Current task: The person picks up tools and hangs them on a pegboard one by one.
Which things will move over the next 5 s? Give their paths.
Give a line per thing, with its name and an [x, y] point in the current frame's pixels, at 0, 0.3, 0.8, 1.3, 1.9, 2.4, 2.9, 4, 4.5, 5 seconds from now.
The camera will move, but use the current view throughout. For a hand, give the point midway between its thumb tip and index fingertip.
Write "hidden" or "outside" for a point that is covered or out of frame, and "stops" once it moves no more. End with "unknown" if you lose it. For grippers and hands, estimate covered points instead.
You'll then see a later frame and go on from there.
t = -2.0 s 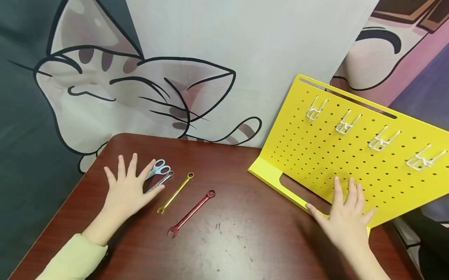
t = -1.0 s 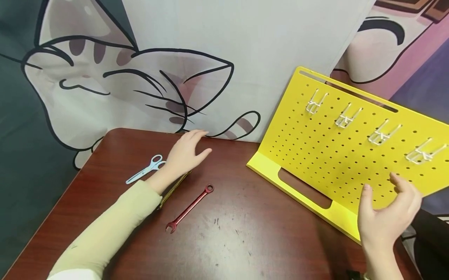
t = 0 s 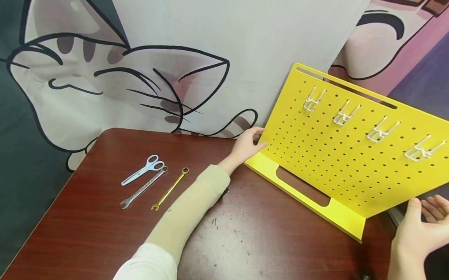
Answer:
yellow pegboard: [340, 143] [340, 143] [340, 143] [332, 142] [306, 135] [288, 129] [288, 128] [275, 126] stops
left hand: [266, 136] [267, 133] [267, 133] [257, 134] [234, 134] [217, 134] [215, 134] [203, 134] stops
right hand: [432, 197] [418, 196] [409, 194] [397, 186] [369, 167] [347, 152] [347, 151] [335, 147] [339, 146] [369, 127]

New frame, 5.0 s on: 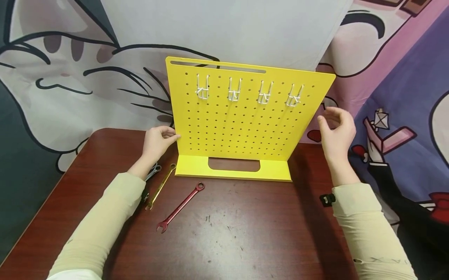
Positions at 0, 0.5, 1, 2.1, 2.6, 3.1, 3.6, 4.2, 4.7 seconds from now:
light blue scissors: [118, 177] [118, 177] [118, 177] [118, 177] [118, 177] [138, 168] [138, 168] [139, 164] [147, 149]
left hand: [176, 135] [176, 135] [176, 134] [153, 148] [134, 163] [131, 174] [130, 174] [130, 172] [142, 155]
right hand: [325, 110] [331, 71] [316, 71] stops

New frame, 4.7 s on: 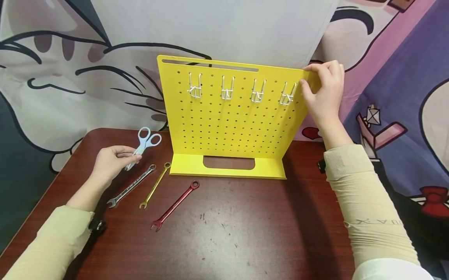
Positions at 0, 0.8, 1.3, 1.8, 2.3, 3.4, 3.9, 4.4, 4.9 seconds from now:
light blue scissors: [141, 149] [172, 109] [182, 103] [185, 104] [193, 104] stops
left hand: [136, 154] [171, 120] [181, 112] [185, 113] [180, 121] [137, 179] [135, 182] stops

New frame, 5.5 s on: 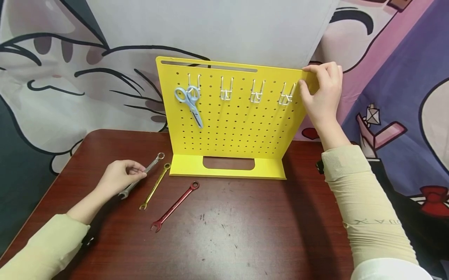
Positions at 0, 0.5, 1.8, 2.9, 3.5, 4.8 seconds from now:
silver wrench: [142, 176] [168, 158] [218, 122] [223, 114] stops
left hand: [143, 174] [167, 159] [217, 121] [219, 115] [197, 136] [156, 182]

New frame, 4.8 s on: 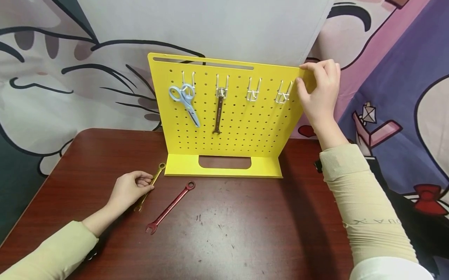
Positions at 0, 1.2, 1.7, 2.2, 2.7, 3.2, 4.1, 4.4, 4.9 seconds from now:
gold wrench: [151, 187] [148, 186] [159, 168] [183, 150] [215, 135] [240, 126] [244, 118] [246, 117] [247, 112]
left hand: [150, 184] [149, 185] [159, 166] [182, 148] [214, 135] [241, 124] [245, 115] stops

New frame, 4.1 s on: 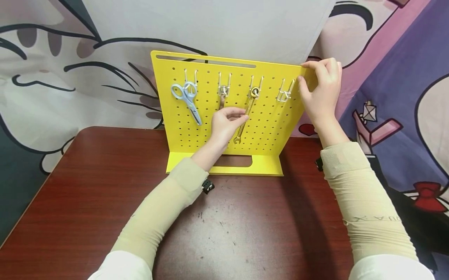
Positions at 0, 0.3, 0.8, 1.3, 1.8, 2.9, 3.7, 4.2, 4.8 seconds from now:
left hand: [247, 113] [248, 113] [247, 112] [235, 125] [213, 153] [181, 194] [180, 196] stops

